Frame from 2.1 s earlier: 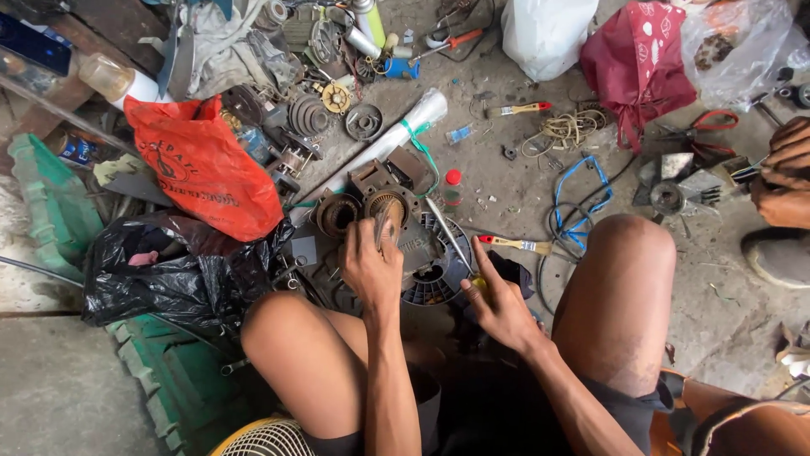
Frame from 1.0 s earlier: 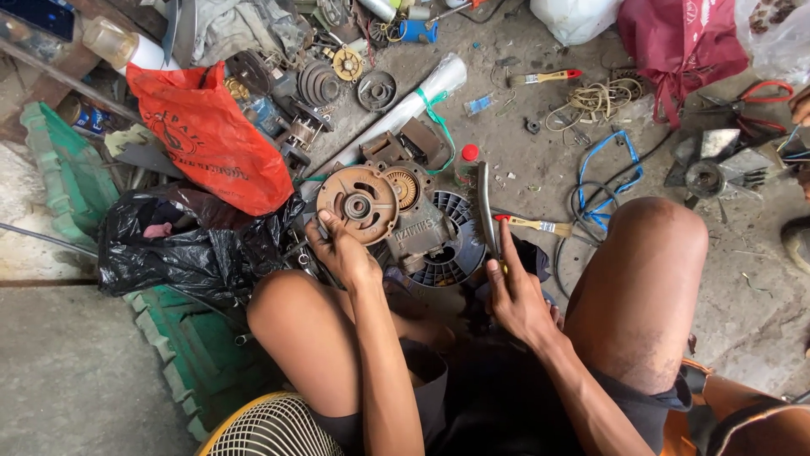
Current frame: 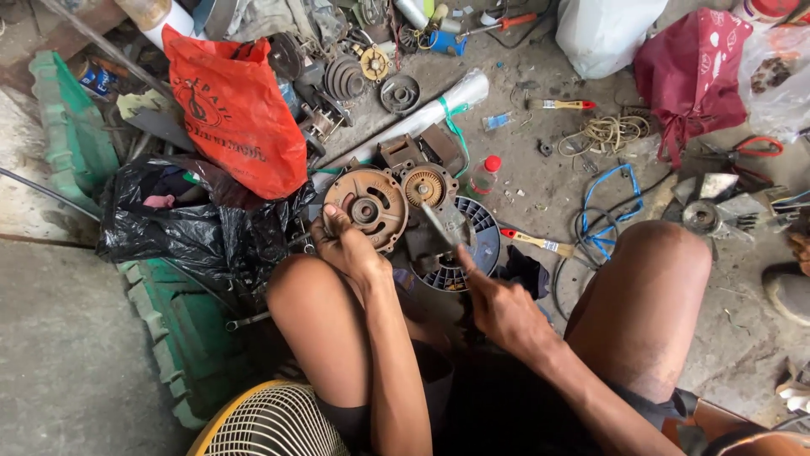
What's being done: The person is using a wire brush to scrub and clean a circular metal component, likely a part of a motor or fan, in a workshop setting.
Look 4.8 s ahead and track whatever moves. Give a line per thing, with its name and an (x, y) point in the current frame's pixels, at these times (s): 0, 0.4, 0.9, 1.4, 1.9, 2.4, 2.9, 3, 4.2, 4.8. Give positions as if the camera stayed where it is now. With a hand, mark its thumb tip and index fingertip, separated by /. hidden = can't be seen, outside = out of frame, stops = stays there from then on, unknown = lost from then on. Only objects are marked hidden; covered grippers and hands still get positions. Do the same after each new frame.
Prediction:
round metal pump cover plate: (364, 210) (366, 208) (375, 208) (406, 226) (422, 166) (417, 198) (421, 204) (421, 214) (419, 233) (418, 231)
wire brush with yellow handle: (456, 251) (444, 251) (446, 253) (447, 251) (444, 229) (442, 225) (493, 215) (525, 213) (510, 185) (496, 165)
left hand: (334, 201)/(336, 205) (333, 199)/(336, 202) (346, 194)/(348, 196) (407, 216)/(402, 214) (400, 157)/(418, 148) (405, 219)/(416, 193) (411, 234)/(428, 193) (404, 244)/(429, 203) (380, 265)/(439, 198) (416, 269)/(423, 192)
right hand: (475, 285)/(460, 240) (465, 289)/(447, 249) (470, 291)/(452, 251) (471, 273)/(450, 250) (458, 227)/(489, 205) (446, 220)/(476, 198) (508, 219)/(545, 209) (545, 217)/(569, 194) (524, 184)/(552, 204) (509, 169)/(534, 190)

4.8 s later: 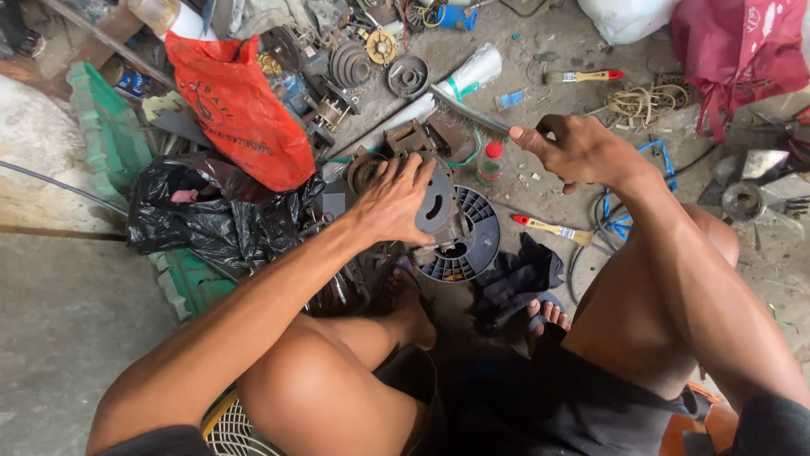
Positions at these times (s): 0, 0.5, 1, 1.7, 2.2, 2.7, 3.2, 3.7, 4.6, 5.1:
round metal pump cover plate: (425, 200) (425, 204) (422, 197) (448, 188) (442, 191) (442, 190) (438, 193) (435, 189) (439, 190) (441, 193)
wire brush with yellow handle: (501, 129) (474, 134) (459, 194) (474, 187) (473, 195) (484, 199) stops
left hand: (423, 238)/(431, 160) (440, 234)/(407, 179) (405, 188)/(385, 161) (456, 226)/(434, 176) (457, 228)/(433, 177) (446, 210)/(437, 178) (442, 209)/(432, 180) (439, 209)/(429, 179) (443, 204)/(432, 175) (445, 206)/(434, 176)
right hand: (513, 132)/(543, 155) (487, 145)/(513, 151) (480, 233)/(467, 194) (485, 231)/(480, 192) (481, 240)/(478, 199) (488, 244)/(487, 202) (499, 240)/(493, 200) stops

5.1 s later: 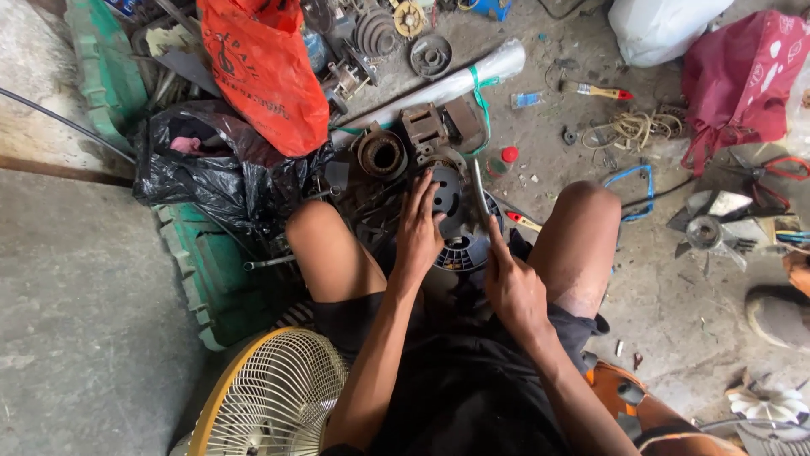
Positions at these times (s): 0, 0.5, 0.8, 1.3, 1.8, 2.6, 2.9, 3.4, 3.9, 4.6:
round metal pump cover plate: (442, 200) (449, 194) (453, 192) (452, 189) (449, 189) (451, 187) (451, 186) (451, 188) (449, 186) (451, 193)
wire brush with yellow handle: (486, 215) (501, 205) (503, 216) (486, 227) (490, 227) (486, 181) (490, 196) (485, 186) (496, 193) (507, 176)
right hand: (490, 255)/(490, 215) (501, 246)/(504, 205) (504, 258)/(507, 218) (493, 268)/(492, 228) (491, 268)/(497, 225) (487, 229)/(491, 188) (490, 242)/(495, 202) (485, 229)/(492, 190) (496, 239)/(501, 198) (508, 215)/(513, 178)

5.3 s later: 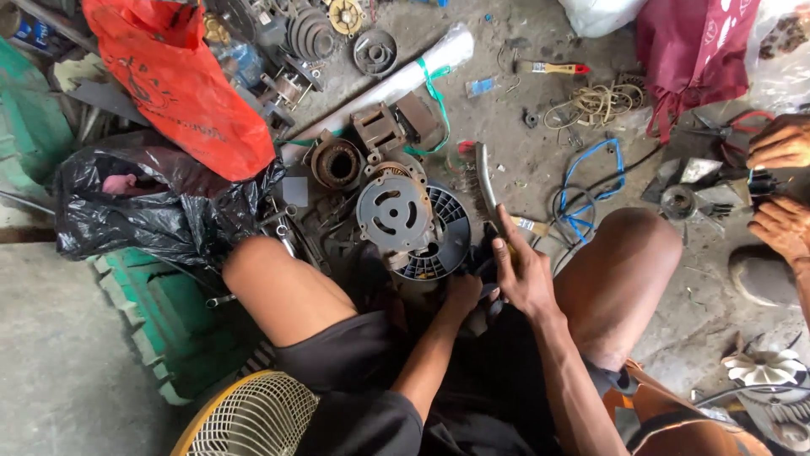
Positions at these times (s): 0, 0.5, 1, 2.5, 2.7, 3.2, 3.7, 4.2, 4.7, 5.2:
wire brush with yellow handle: (494, 209) (508, 210) (541, 194) (505, 202) (507, 197) (446, 215) (441, 212) (436, 201) (433, 193) (433, 202)
dark cloth rag: (481, 279) (477, 281) (427, 235) (390, 197) (423, 225) (385, 200) (377, 184) stops
left hand: (472, 288)/(470, 290) (483, 301)/(474, 296) (440, 222)/(398, 205) (434, 218)/(443, 207) (441, 250)/(452, 230) (400, 199)/(351, 162) (385, 188)/(363, 165) stops
right hand: (495, 246)/(495, 209) (507, 244)/(513, 209) (545, 227)/(553, 193) (507, 232)/(510, 201) (509, 230)/(512, 199) (459, 252)/(456, 216) (452, 260)/(444, 217) (448, 244)/(441, 205) (446, 238)/(439, 198) (443, 252)/(439, 208)

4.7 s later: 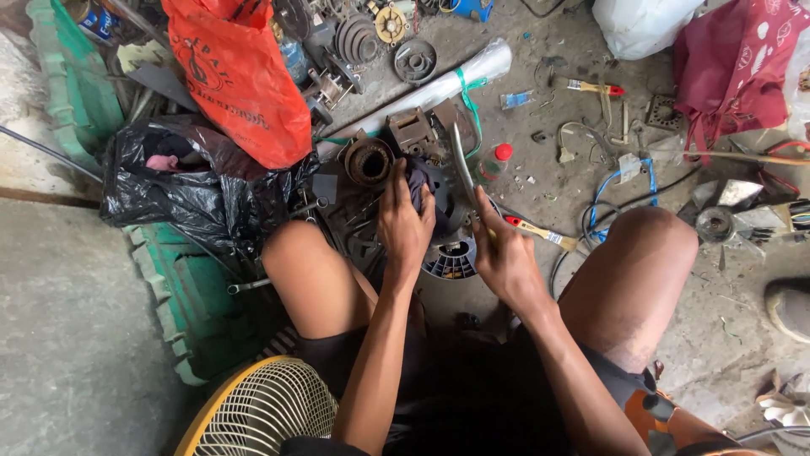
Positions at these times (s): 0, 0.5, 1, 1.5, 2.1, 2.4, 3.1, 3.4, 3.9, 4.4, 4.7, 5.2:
wire brush with yellow handle: (471, 190) (470, 199) (476, 200) (485, 210) (491, 238) (486, 210) (484, 219) (490, 225) (491, 234) (492, 227) (475, 192) (481, 202)
right hand: (482, 235)/(477, 196) (479, 249)/(476, 205) (485, 246)/(483, 202) (495, 253)/(489, 212) (501, 278)/(496, 235) (500, 255)/(495, 211) (497, 261)/(489, 221) (502, 267)/(494, 227) (502, 274)/(493, 234) (502, 269)/(493, 228) (492, 241)/(479, 200) (498, 252)/(489, 211)

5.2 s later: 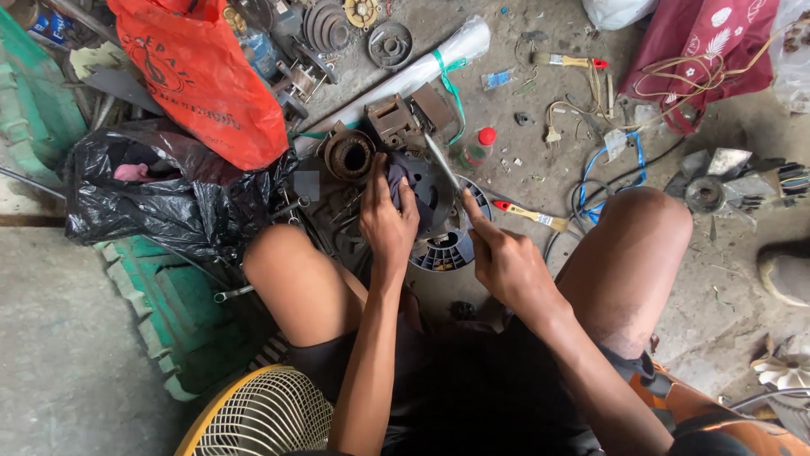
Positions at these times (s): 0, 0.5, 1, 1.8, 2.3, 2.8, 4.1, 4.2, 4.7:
round metal pump cover plate: (424, 194) (420, 194) (423, 189) (423, 191) (419, 192) (421, 192) (416, 192) (419, 199) (399, 194)
wire brush with yellow handle: (458, 190) (452, 194) (466, 191) (452, 181) (454, 182) (457, 189) (480, 177) (479, 180) (487, 181)
dark cloth rag: (397, 177) (395, 178) (397, 173) (397, 175) (393, 176) (393, 174) (391, 165) (394, 158) (429, 196)
left hand: (401, 181)/(383, 160) (400, 180)/(383, 159) (400, 179)/(383, 157) (400, 179)/(383, 158) (397, 179)/(380, 158) (396, 180)/(379, 160) (401, 181)/(385, 160) (422, 181)/(410, 158) (448, 199)/(445, 216)
right hand: (479, 239)/(466, 199) (478, 242)/(463, 201) (480, 241)/(472, 196) (468, 226)/(456, 185) (469, 229)/(459, 184) (473, 235)/(462, 192) (488, 200)/(487, 169) (492, 194)/(489, 165) (501, 194)/(498, 165)

